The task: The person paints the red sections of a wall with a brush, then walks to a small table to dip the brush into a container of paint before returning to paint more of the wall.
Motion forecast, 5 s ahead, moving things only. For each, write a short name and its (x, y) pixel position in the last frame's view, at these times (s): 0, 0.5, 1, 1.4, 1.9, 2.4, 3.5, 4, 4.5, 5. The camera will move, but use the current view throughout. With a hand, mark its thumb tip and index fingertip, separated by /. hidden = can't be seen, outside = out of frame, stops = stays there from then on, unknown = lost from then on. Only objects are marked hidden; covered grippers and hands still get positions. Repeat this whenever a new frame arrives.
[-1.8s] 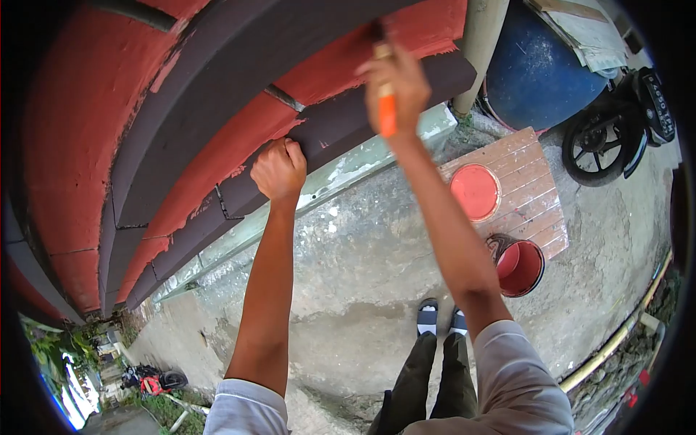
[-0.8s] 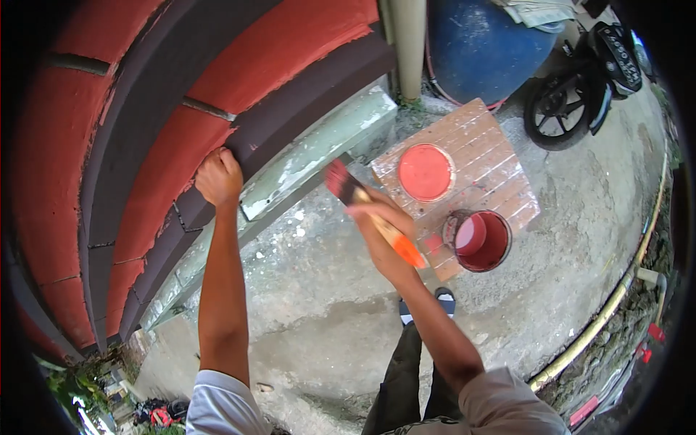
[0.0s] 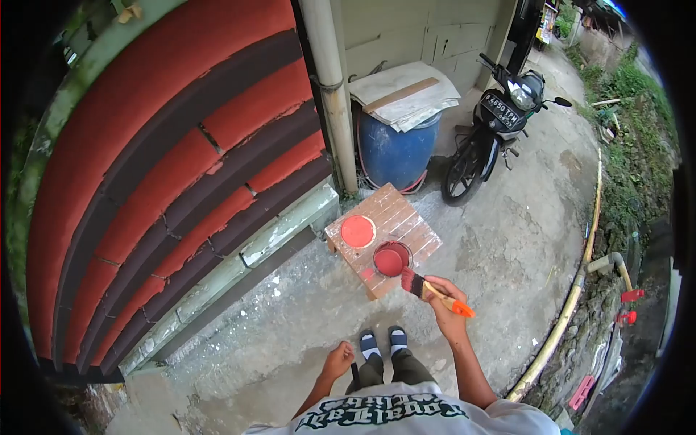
paintbrush with orange-tipped wooden handle: (434, 293) (454, 306) (436, 257) (404, 256) (390, 255) (388, 257) (415, 258) (419, 262) (415, 261) (377, 258)
left hand: (351, 354)/(350, 350) (333, 340)/(332, 342) (333, 328)/(331, 329) (331, 329)/(328, 329) (337, 332)/(335, 331) (339, 334)/(337, 333) (333, 316)/(330, 315) (336, 322)/(333, 323) (317, 352)/(314, 354) (281, 344)/(278, 343)
right hand: (428, 292)/(427, 278) (448, 305)/(449, 296) (430, 255)/(430, 253) (401, 255)/(399, 254) (387, 256)/(385, 254) (386, 260)/(382, 256) (423, 251)/(419, 255) (420, 253)/(414, 257) (421, 252)/(412, 256) (383, 251)/(378, 248)

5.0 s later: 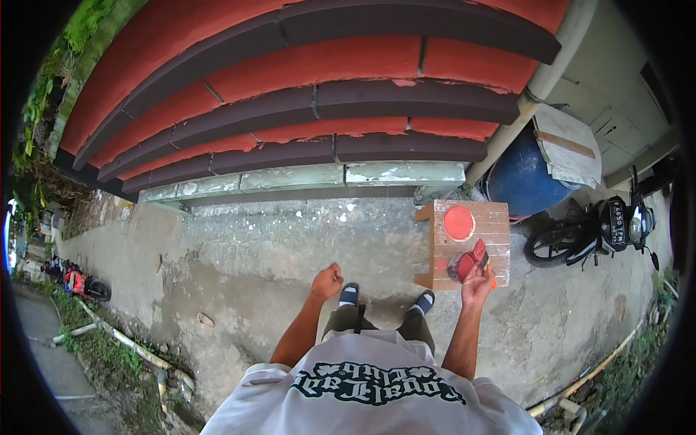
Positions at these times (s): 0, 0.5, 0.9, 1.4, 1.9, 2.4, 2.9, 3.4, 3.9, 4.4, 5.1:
paintbrush with orange-tipped wooden handle: (482, 266) (419, 217) (381, 192) (363, 163) (360, 141) (346, 138) (327, 139) (346, 134) (381, 138) (403, 142) (373, 145)
left hand: (340, 276)/(337, 273) (310, 208)/(308, 205) (316, 199)/(310, 197) (320, 149)/(313, 151) (319, 142)/(310, 149) stops
right hand: (491, 265)/(487, 259) (428, 224)/(428, 213) (384, 197)/(390, 192) (357, 161)/(362, 155) (357, 136)/(354, 131) (341, 138)/(341, 134) (325, 136)/(326, 133) (345, 129)/(345, 128) (378, 131)/(377, 128) (400, 140)/(398, 136) (369, 141)/(368, 139)

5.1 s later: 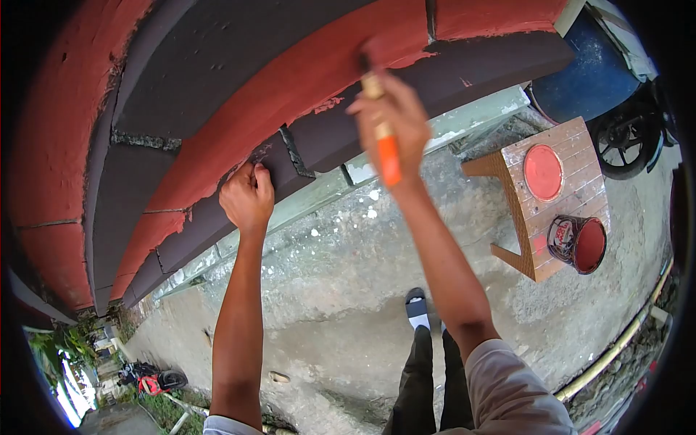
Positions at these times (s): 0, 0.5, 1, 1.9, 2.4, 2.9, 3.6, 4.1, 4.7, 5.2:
paintbrush with orange-tipped wooden handle: (377, 112) (444, 93) (415, 102) (243, 201) (212, 209) (199, 210) (166, 251) (333, 104) (272, 145) (279, 141)
left hand: (259, 165)/(255, 180) (259, 165)/(255, 181) (260, 165)/(255, 179) (248, 186)/(248, 189) (201, 208)/(202, 218) (205, 209)/(206, 220) (205, 209)/(205, 211) stops
right hand: (361, 105)/(357, 103) (425, 84)/(419, 82) (405, 84)/(418, 68) (237, 197)/(229, 200) (205, 211)/(199, 214) (183, 202)/(182, 202) (161, 253)/(158, 251) (300, 69)/(290, 75) (236, 124)/(222, 131) (237, 117)/(239, 110)

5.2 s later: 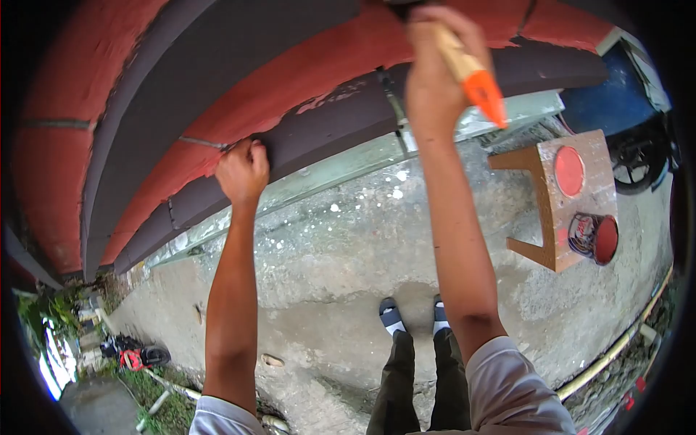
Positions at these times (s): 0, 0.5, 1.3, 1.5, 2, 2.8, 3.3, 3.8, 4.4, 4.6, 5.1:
paintbrush with orange-tipped wooden handle: (455, 57) (298, 117) (193, 197) (235, 161) (188, 198) (258, 154) (224, 180) (279, 141) (399, 108) (308, 125) (226, 182)
left hand: (257, 142)/(253, 149) (250, 144)/(251, 152) (243, 166)/(238, 174) (240, 166)/(238, 173) (229, 166)/(230, 168) (234, 165)/(235, 169) (235, 167)/(236, 165) (234, 162)/(235, 160) (236, 162)/(236, 159) (236, 164)/(238, 163) (241, 167)/(231, 162)
right hand: (412, 21)/(421, 15) (271, 96)/(262, 91) (186, 188)/(173, 185) (223, 148)/(206, 142) (179, 190)/(167, 190) (249, 149)/(236, 151) (216, 179)/(206, 182) (266, 129)/(257, 133) (386, 84)/(375, 82) (298, 106)/(289, 107) (219, 189)/(217, 182)

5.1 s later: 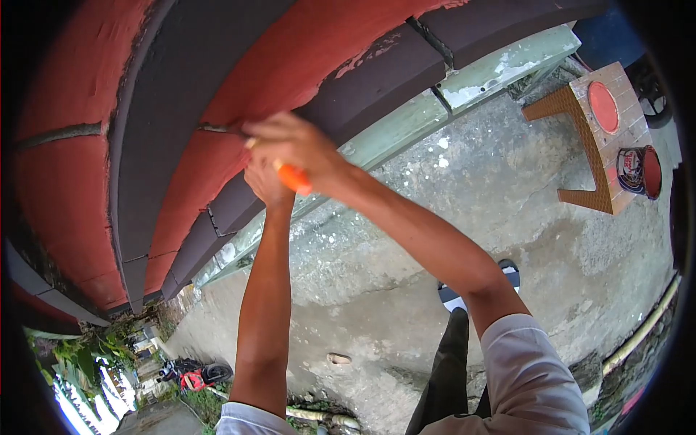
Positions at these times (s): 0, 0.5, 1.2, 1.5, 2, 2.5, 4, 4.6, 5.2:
paintbrush with orange-tipped wooden handle: (272, 160) (382, 67) outside (523, 3) outside (573, 38) hidden hidden hidden
left hand: (282, 151)/(270, 149) (279, 145)/(278, 150) (276, 146)/(276, 150) (277, 146)/(276, 150) (277, 145)/(277, 149) (276, 143)/(276, 150) (494, 357)/(483, 359) (587, 327)/(586, 326) (605, 234)/(599, 237)
right hand: (264, 169)/(261, 162) (364, 58)/(360, 60) outside outside outside (560, 23)/(556, 16) unknown

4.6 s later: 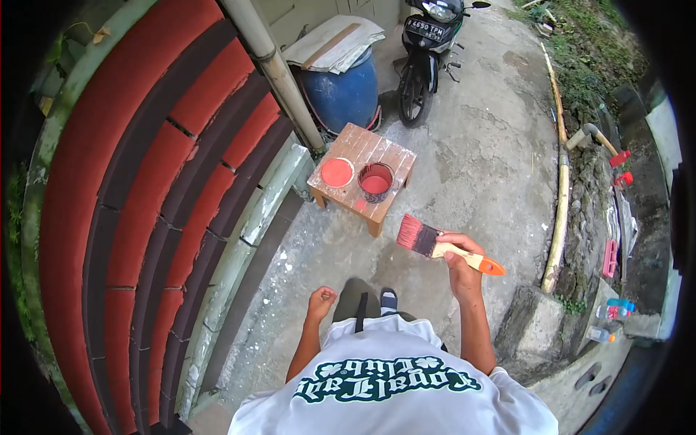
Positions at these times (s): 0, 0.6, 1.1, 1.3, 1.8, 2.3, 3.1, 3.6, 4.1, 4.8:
paintbrush with orange-tipped wooden handle: (447, 248) (402, 151) (384, 161) (376, 168) (373, 177) (373, 179) (394, 169) (392, 172) (393, 167) (388, 160)
left hand: (335, 294)/(334, 293) (324, 250)/(323, 254) (318, 228)/(316, 233) (320, 238)/(319, 243) (328, 256)/(330, 259) (329, 250)/(330, 255) (315, 241)/(317, 244) (311, 233)/(313, 236) (305, 242)/(307, 245) (304, 269)/(308, 272)
right hand: (445, 253)/(438, 239) (395, 154)/(398, 144) (381, 163)/(380, 162) (371, 168)/(372, 169) (369, 177)/(368, 177) (369, 180)/(369, 178) (399, 164)/(395, 167) (399, 167)/(396, 170) (390, 161)/(394, 163) (391, 152)/(387, 156)

